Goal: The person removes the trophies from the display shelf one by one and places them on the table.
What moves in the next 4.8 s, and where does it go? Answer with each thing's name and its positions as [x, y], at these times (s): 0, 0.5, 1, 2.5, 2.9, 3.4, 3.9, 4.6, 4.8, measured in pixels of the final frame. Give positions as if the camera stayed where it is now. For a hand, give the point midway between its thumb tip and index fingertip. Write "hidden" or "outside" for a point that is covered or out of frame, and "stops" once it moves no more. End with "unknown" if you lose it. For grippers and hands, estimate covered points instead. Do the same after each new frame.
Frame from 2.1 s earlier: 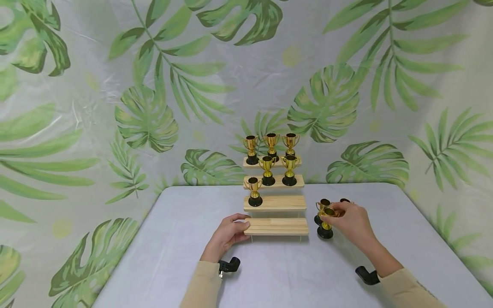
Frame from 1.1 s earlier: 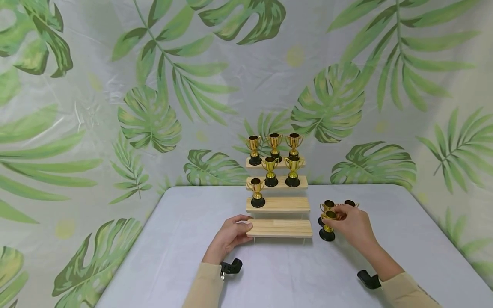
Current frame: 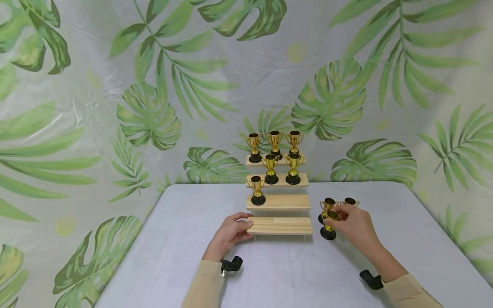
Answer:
right hand: [330, 215] [330, 215] [329, 216] [338, 207] [333, 206] [324, 206] [316, 206] [301, 204] [296, 202]

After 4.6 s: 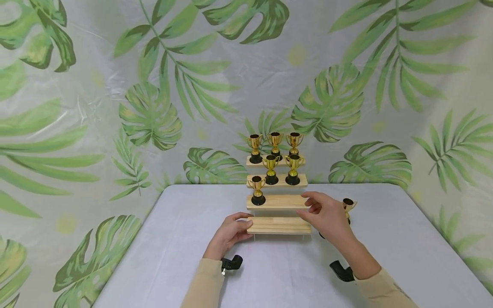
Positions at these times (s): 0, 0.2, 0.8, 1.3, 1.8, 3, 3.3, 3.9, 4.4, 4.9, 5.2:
right hand: [301, 203] [296, 201] [284, 195] [276, 189] [268, 184] [255, 182] [255, 182] [254, 182] [255, 183] stops

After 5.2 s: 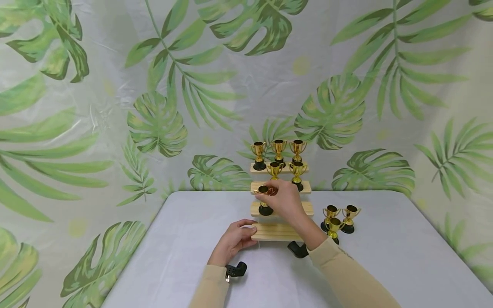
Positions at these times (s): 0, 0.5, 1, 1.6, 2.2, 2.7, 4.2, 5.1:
small gold trophy with black base: [265, 201] [269, 203] [273, 203] [284, 203] [301, 202] [319, 199] [360, 207] [362, 222]
right hand: [263, 190] [267, 192] [272, 193] [283, 193] [300, 191] [318, 187] [359, 195] [360, 210]

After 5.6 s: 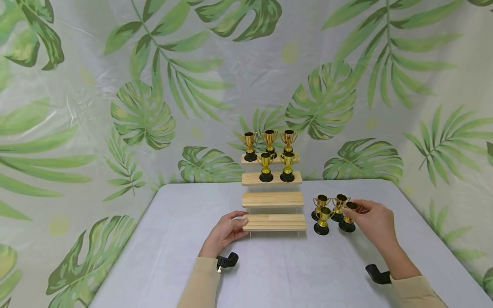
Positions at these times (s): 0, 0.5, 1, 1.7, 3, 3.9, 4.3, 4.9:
right hand: [349, 204] [347, 209] [346, 210] [347, 210] [352, 208] [353, 200] [349, 197] [336, 193]

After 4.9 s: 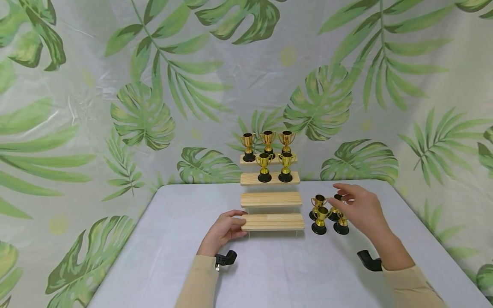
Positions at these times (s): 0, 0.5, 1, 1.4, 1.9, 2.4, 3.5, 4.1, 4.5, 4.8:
right hand: [333, 192] [322, 187] [314, 180] [308, 171] [300, 163] [293, 159] [286, 157] stops

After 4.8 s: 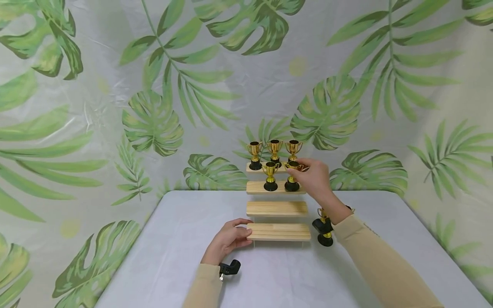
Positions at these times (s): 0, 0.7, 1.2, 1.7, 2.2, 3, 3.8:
small gold trophy with black base: [292, 176] [294, 178] [298, 181] [306, 185] [313, 188] [324, 195] [334, 211]
right hand: [293, 165] [294, 166] [297, 169] [305, 174] [311, 177] [323, 185] [333, 201]

